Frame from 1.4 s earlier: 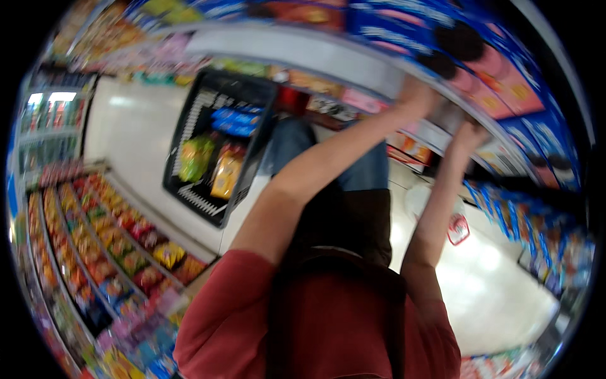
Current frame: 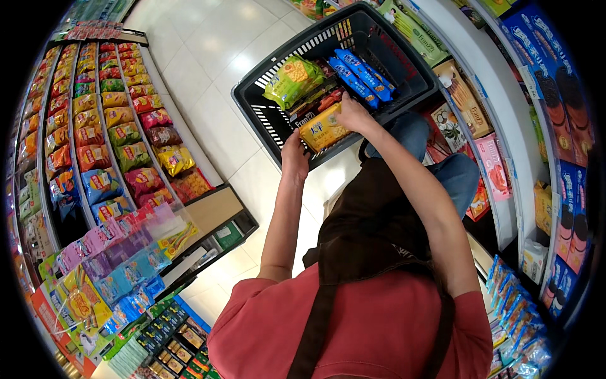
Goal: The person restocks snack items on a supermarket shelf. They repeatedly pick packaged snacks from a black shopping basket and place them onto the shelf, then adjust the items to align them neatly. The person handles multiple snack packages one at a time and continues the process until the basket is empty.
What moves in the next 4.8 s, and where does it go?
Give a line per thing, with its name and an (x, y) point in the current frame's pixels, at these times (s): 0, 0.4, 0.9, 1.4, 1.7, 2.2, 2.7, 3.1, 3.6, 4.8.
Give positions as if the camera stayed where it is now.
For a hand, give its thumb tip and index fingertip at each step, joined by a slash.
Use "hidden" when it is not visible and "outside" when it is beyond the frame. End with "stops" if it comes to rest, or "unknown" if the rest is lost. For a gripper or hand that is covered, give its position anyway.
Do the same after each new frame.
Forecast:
yellow cracker pack: (324, 129) (321, 128) (318, 110) (501, 162) (537, 220) (534, 229) (531, 231) (535, 240) stops
left hand: (295, 128)/(301, 127) (296, 129)/(304, 125) (291, 119)/(281, 106) (453, 156)/(454, 115) (505, 205)/(521, 171) (516, 217)/(533, 188) (519, 228)/(541, 201) (483, 223)/(504, 204) (411, 170)/(421, 164) (456, 195)/(456, 193)
right hand: (333, 114)/(347, 93) (322, 124)/(333, 102) (322, 115)/(328, 97) (475, 184)/(506, 171) (516, 233)/(537, 230) (523, 240)/(537, 238) (521, 241)/(537, 243) (503, 269)/(522, 265) (444, 307)/(459, 306) (419, 244)/(427, 252)

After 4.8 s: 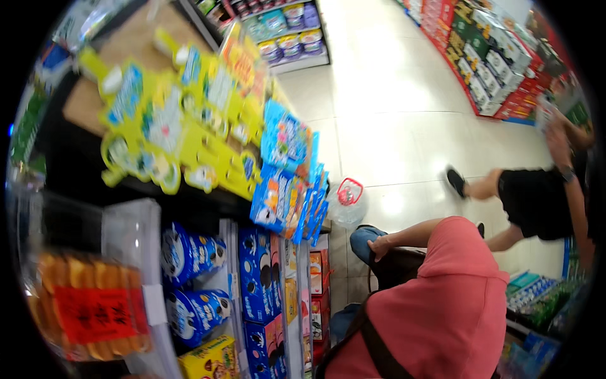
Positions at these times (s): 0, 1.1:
left hand: (341, 320)/(336, 310) (359, 261)/(358, 253)
right hand: (375, 265)/(369, 242) (433, 255)/(437, 249)

